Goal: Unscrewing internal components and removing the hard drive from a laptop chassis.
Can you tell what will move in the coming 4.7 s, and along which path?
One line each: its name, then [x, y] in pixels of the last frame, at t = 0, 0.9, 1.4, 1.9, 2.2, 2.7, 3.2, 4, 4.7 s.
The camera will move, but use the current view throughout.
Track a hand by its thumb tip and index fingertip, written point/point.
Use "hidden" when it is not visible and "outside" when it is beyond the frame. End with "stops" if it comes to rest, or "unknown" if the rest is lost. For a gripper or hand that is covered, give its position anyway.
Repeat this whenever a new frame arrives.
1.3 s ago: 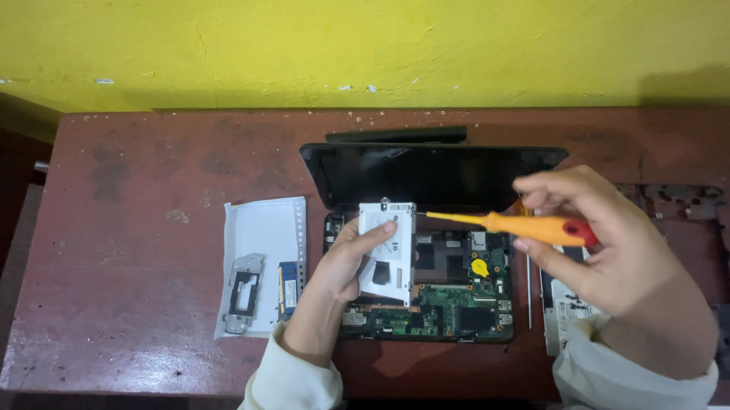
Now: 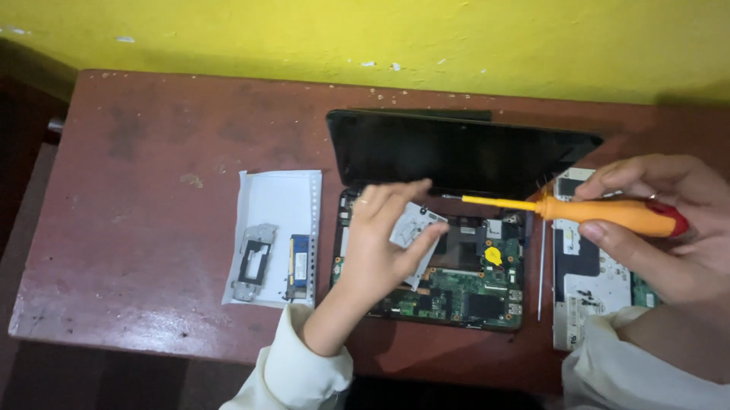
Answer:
orange screwdriver with red cap: [576, 212] hidden hidden hidden [547, 246] [566, 258] [543, 278] [534, 282] [521, 273]
hard drive in silver caddy: [415, 239] [415, 239] [415, 239] [415, 239] [415, 239] [415, 243] [404, 224] [411, 228] [406, 224]
left hand: [441, 224]/[425, 182] [279, 225]/[278, 228] [281, 217]/[286, 213] [350, 254]/[340, 239] [418, 242]/[367, 223] [433, 244]/[400, 215] [407, 201]/[406, 189] [412, 205]/[411, 191] [414, 201]/[402, 179]

